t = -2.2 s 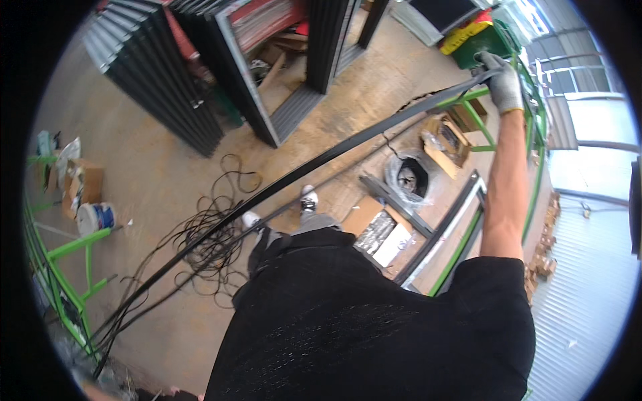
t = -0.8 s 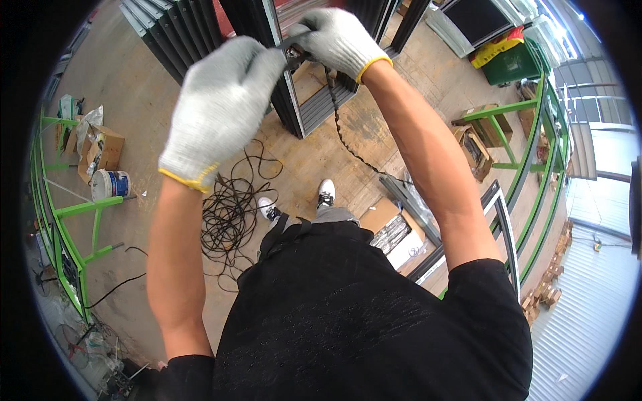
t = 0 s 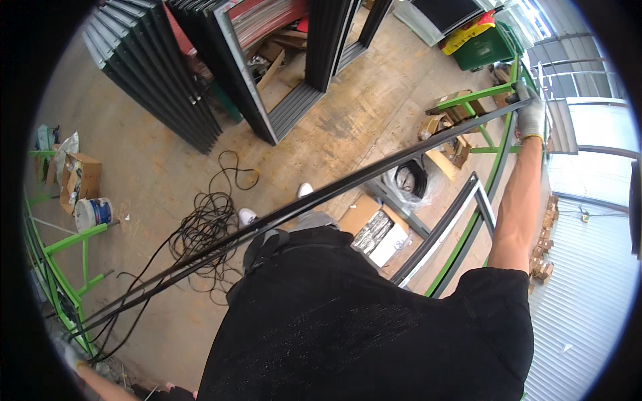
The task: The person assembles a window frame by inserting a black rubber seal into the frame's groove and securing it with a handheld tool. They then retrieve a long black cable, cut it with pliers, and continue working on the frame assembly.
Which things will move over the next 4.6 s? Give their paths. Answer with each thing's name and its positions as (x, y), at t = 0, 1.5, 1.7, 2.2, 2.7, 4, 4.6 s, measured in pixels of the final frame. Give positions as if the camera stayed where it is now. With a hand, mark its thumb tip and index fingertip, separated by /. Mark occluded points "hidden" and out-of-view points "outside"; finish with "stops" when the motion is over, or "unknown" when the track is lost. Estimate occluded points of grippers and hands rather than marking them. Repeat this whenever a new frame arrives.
long black rubber seal strip: (301, 204) (177, 81) (160, 73) (193, 94) (262, 156) (138, 137) (175, 193)
left hand: (65, 326)/(65, 326) (41, 244)/(42, 234) (39, 255)/(43, 248) (78, 247)/(79, 246) (230, 110)/(257, 98) unknown
right hand: (517, 82)/(515, 82) (343, 32)/(343, 39) (333, 16)/(302, 47) (256, 92)/(280, 101) (255, 130)/(257, 117) (274, 146)/(280, 148) (233, 201)/(240, 196)

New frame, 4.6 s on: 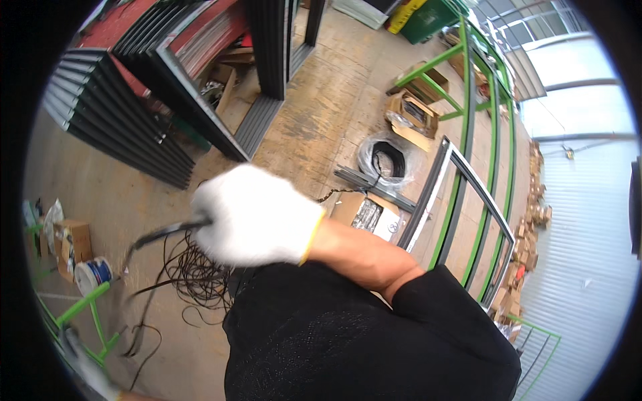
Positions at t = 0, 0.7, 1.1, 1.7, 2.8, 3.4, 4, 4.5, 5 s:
long black rubber seal strip: (160, 234) (199, 221) (189, 247) (247, 186) (152, 244) (139, 259) (154, 207) (132, 245) (181, 253)
left hand: (73, 319)/(68, 307) (210, 220)/(206, 221) (186, 220)/(180, 230) unknown
right hand: (212, 228)/(218, 221) (213, 226)/(213, 216) (200, 248)/(202, 244) (404, 125)/(404, 124) (301, 128)/(298, 115) (154, 267)/(154, 263) (156, 215)/(155, 206) (267, 124)/(264, 121) (292, 84)/(288, 77)

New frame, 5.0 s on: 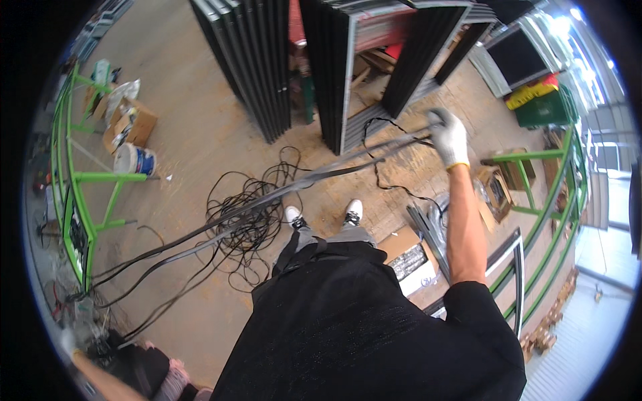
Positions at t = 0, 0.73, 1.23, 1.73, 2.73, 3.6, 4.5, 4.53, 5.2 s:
long black rubber seal strip: (266, 198) (286, 140) (234, 135) (279, 171) (341, 108) (245, 135) (205, 234) (204, 234) (103, 130)
left hand: (62, 315)/(56, 318) (285, 148)/(283, 150) unknown
right hand: (430, 117)/(430, 109) (293, 142)/(291, 134) (408, 111)/(408, 109) (430, 94)/(426, 92) (390, 70)/(386, 72) (356, 125)/(354, 122) unknown

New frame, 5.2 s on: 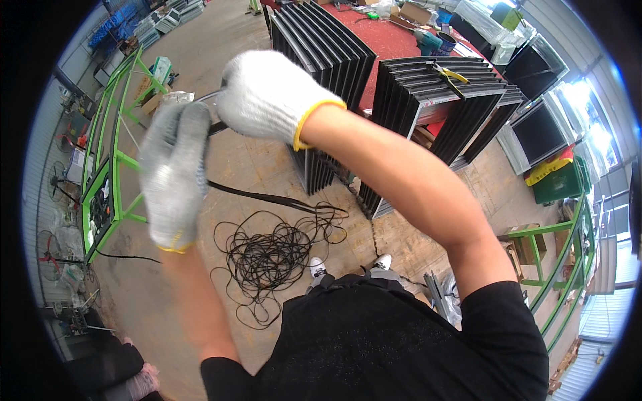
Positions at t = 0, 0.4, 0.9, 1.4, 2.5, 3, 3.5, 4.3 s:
long black rubber seal strip: (214, 125) (190, 190) (277, 280) (278, 263) (313, 257) (297, 240) (326, 215) (402, 224)
left hand: (199, 109)/(209, 108) (64, 145)/(64, 137) unknown
right hand: (226, 100)/(241, 100) (294, 186)/(297, 190) (338, 265)/(334, 260) (322, 270)/(320, 268) (314, 264)/(310, 258) (310, 243)/(307, 239) (370, 203)/(369, 200) (467, 215)/(464, 222)

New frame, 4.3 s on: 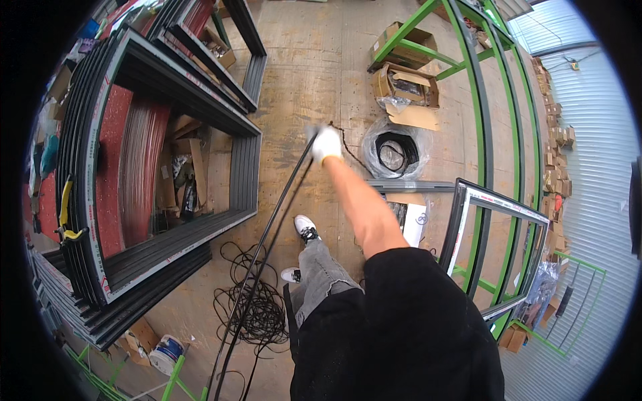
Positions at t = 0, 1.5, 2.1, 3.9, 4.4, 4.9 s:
long black rubber seal strip: (259, 256) (200, 314) (189, 348) (224, 283) (238, 273) (230, 281)
left hand: outside (211, 323)/(217, 309) (197, 391)/(198, 385) (217, 359)/(212, 353) (238, 291)/(236, 279) (224, 328)/(224, 323)
right hand: (304, 129)/(311, 134) (206, 300)/(211, 291) (201, 321)/(211, 318) (218, 260)/(215, 250) (245, 265)/(241, 255) (251, 236)/(249, 228)

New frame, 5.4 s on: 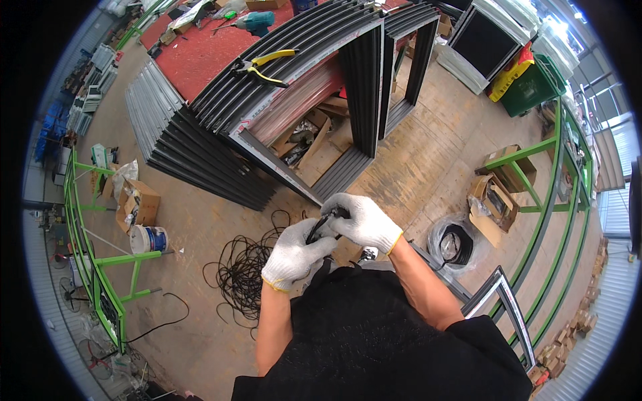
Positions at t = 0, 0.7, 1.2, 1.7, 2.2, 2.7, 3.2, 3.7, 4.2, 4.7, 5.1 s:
long black rubber seal strip: (320, 225) (335, 210) (332, 214) (317, 212) (285, 219) (277, 216) (297, 222) (292, 247) (297, 250) (305, 251) (274, 295)
yellow-handled cutting pliers: (259, 66) (259, 66) (259, 66) (259, 66) (264, 61) (342, 181) (362, 271) (320, 257) (318, 258) (320, 259) (344, 242)
left hand: (335, 241)/(328, 238) (330, 229)/(334, 211) (322, 213)/(327, 215) (305, 223)/(305, 217) (272, 228)/(284, 219) (263, 228)/(272, 225) (268, 232)/(283, 223) (281, 259)/(284, 258) (291, 270)/(288, 270) (298, 271)/(290, 272) (282, 264)/(280, 265)
right hand: (330, 222)/(327, 210) (348, 214)/(346, 201) (346, 217)/(339, 205) (302, 128)/(298, 90) (281, 68)/(279, 55) (358, 201)/(334, 186) (376, 293)/(353, 273) (339, 276)/(312, 241) (343, 272)/(317, 246) (346, 268)/(327, 249) (358, 255)/(347, 235)

